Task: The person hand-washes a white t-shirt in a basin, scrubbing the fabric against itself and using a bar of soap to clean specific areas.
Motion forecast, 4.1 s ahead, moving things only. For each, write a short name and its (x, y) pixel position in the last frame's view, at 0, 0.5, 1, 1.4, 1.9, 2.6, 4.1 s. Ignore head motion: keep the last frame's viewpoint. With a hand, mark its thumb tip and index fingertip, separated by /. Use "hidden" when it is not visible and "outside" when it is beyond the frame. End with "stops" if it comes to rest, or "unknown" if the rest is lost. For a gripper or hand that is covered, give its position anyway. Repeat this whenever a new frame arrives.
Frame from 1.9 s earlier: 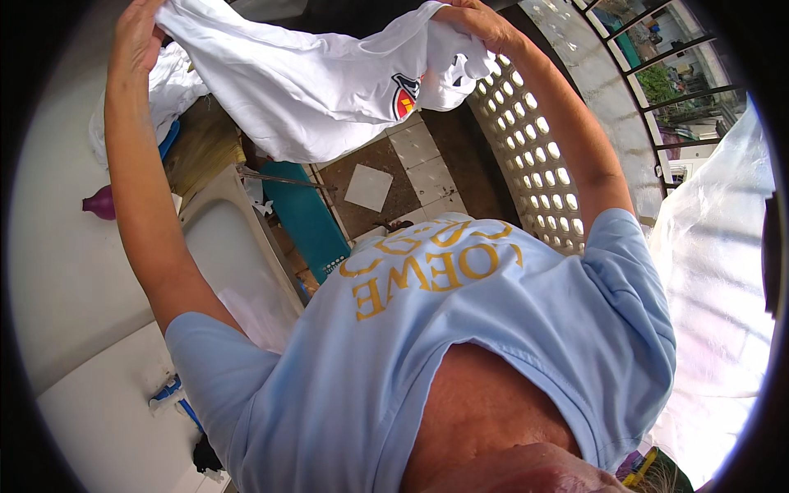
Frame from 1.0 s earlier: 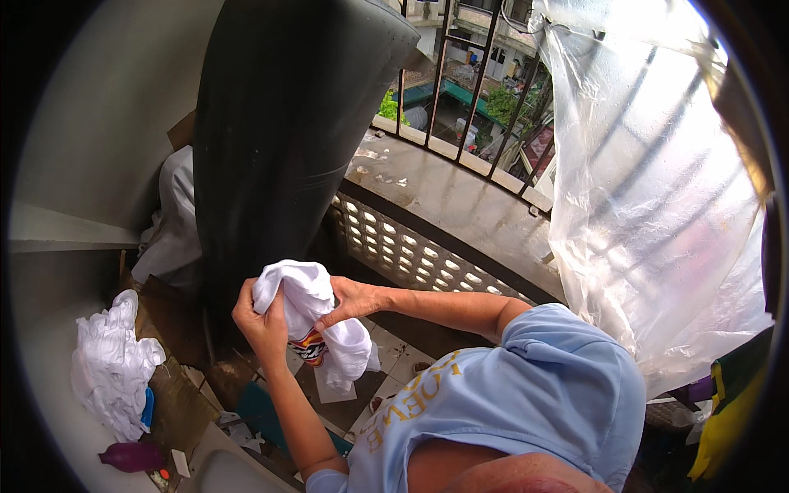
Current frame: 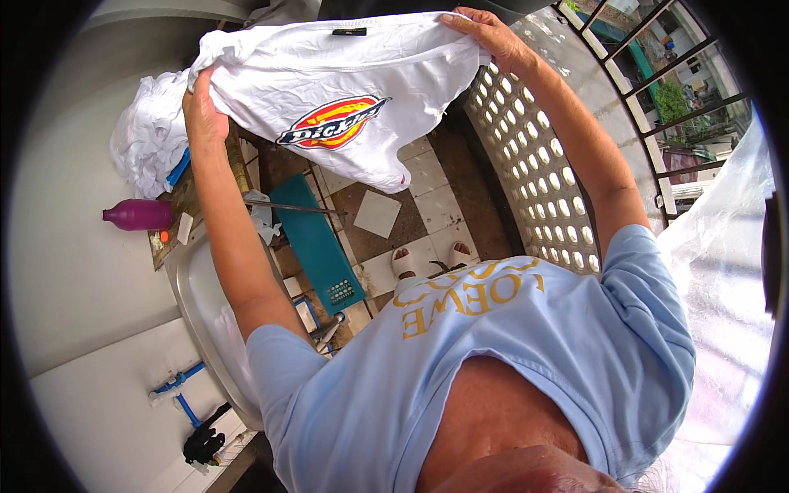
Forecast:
white Dickies t-shirt: (339, 92) (324, 121) (321, 136) (327, 141) (327, 119) (344, 115) (293, 153)
left hand: (209, 64)/(214, 54) (179, 103)/(188, 98) (180, 118)/(188, 113) (187, 121)/(189, 115) (209, 148)/(207, 114) (206, 137)/(195, 113) (179, 116)/(178, 106)
right hand: (443, 21)/(437, 27) outside outside outside outside outside (360, 129)/(363, 132)

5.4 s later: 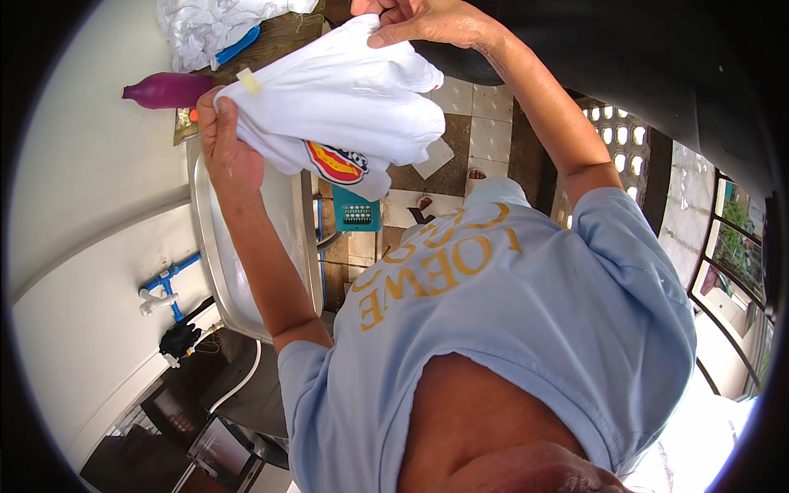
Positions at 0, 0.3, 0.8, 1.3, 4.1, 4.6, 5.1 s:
white Dickies t-shirt: (335, 108) (311, 104) (271, 155) (254, 165) (142, 257) (239, 218) (247, 222)
left hand: (222, 101)/(231, 88) (179, 119)/(188, 104) (104, 214)/(106, 190) (50, 295)/(51, 270) unknown
right hand: (373, 46)/(365, 16) (339, 45)/(325, 16) (383, 171)/(370, 131) (357, 30)/(355, 31) (169, 135)/(160, 140) (261, 192)/(237, 178) (266, 179)/(260, 178)

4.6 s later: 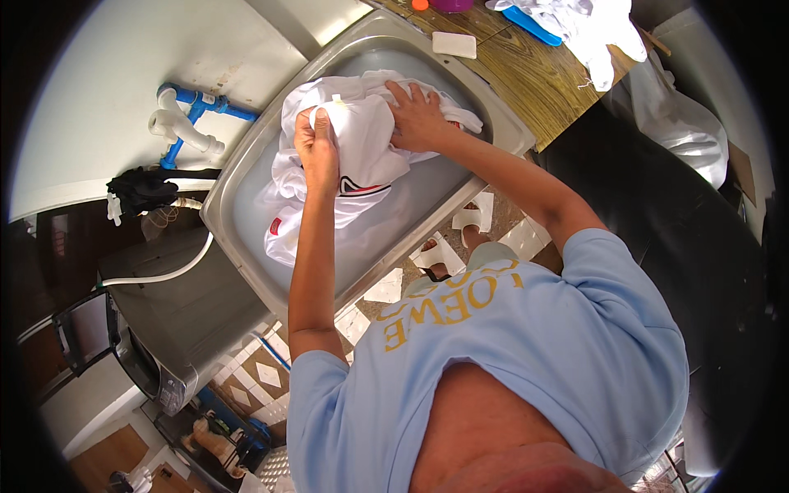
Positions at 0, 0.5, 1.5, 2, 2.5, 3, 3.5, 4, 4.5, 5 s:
white Dickies t-shirt: (355, 136) (341, 139) (348, 132) (339, 139) (330, 146) (325, 146) (322, 156) (327, 153) (336, 145) (330, 140)
white bar of soap: (454, 44) (454, 44) (440, 48) (396, 43) hidden hidden hidden hidden (399, 85) (382, 132)
left hand: (319, 107)/(324, 104) (344, 128)/(343, 116) (343, 136)/(343, 121) (361, 105)/(363, 93) (370, 103)/(364, 96) (342, 123)/(354, 107) (327, 124)/(335, 105) (322, 128)/(342, 102) (351, 119)/(350, 97) (301, 136)/(291, 112)
right hand: (389, 134)/(381, 96) (393, 124)/(383, 114) (440, 60)/(429, 36) (389, 53)/(375, 36) (355, 105)/(360, 93) (332, 122)/(329, 109) (325, 134)/(319, 125) (327, 113)/(327, 103) (383, 75)/(375, 68) (374, 145)/(356, 127)

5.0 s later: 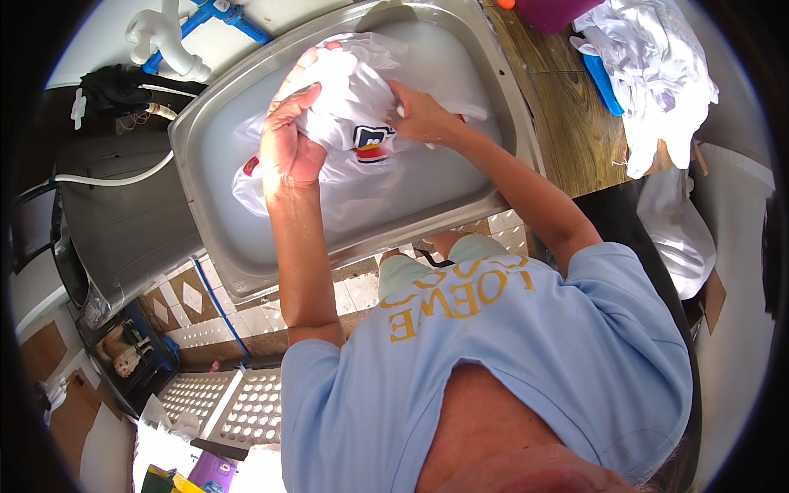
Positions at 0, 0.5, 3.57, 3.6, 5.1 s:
white Dickies t-shirt: (345, 101) (203, 124) (305, 127) stops
white Dickies t-shirt: hidden hidden (690, 334) (684, 356) (536, 348)
white bar of soap: (402, 111) (290, 126) (537, 65) stops
left hand: (316, 87)/(315, 52) (134, 120)/(137, 73) (670, 314)/(693, 272) (668, 304)/(686, 268) (612, 324)/(634, 305)
right hand: (386, 120)/(375, 92) (276, 113)/(252, 96) unknown

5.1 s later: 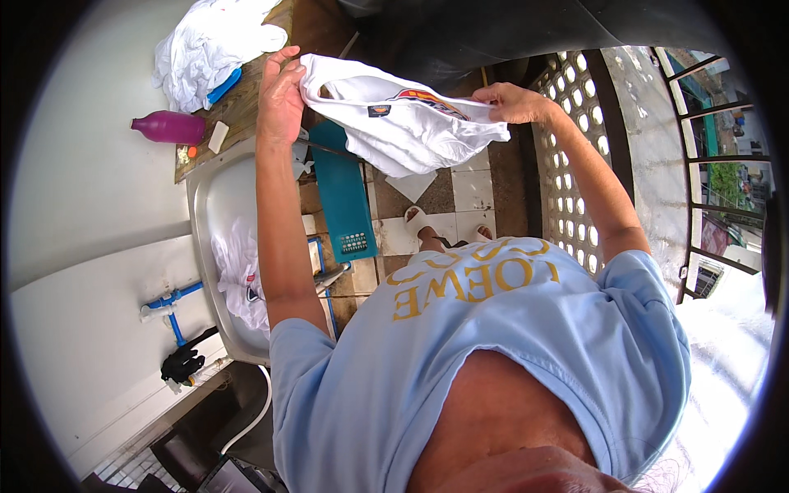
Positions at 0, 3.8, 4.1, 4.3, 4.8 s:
white Dickies t-shirt: (404, 121) (492, 43) (501, 53) (504, 62) (491, 81)
left hand: (303, 69)/(296, 48) (418, 140)/(405, 125) (409, 154)/(405, 137) (406, 162)/(396, 146) (404, 162)/(393, 144)

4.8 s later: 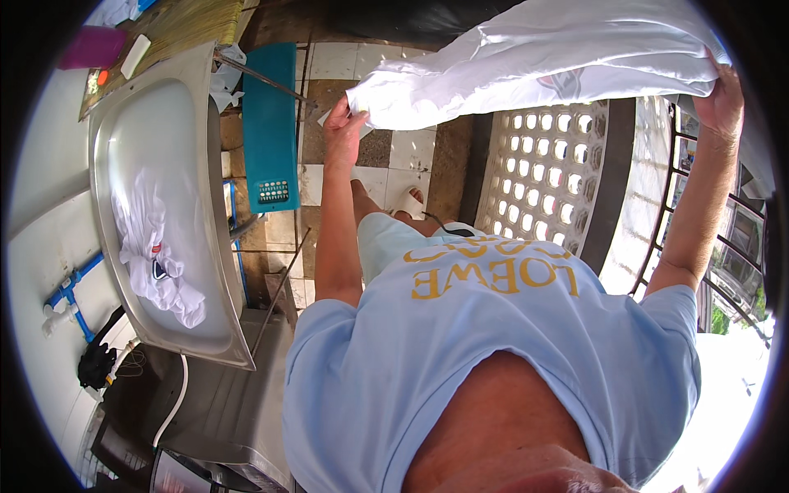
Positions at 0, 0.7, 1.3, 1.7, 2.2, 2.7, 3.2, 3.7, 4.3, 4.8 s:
white Dickies t-shirt: (536, 68) (451, 138) (400, 169) (367, 174) (317, 227) (337, 232) (329, 251) (318, 239) (328, 246) (333, 234)
left hand: (368, 114)/(359, 89) (323, 157)/(320, 121) (263, 184)/(264, 142) (196, 229)/(184, 176) (165, 315)/(131, 255) (181, 324)/(156, 277) (185, 330)/(162, 291) (183, 325)/(163, 286) (183, 346)/(171, 313) (183, 335)/(170, 310)

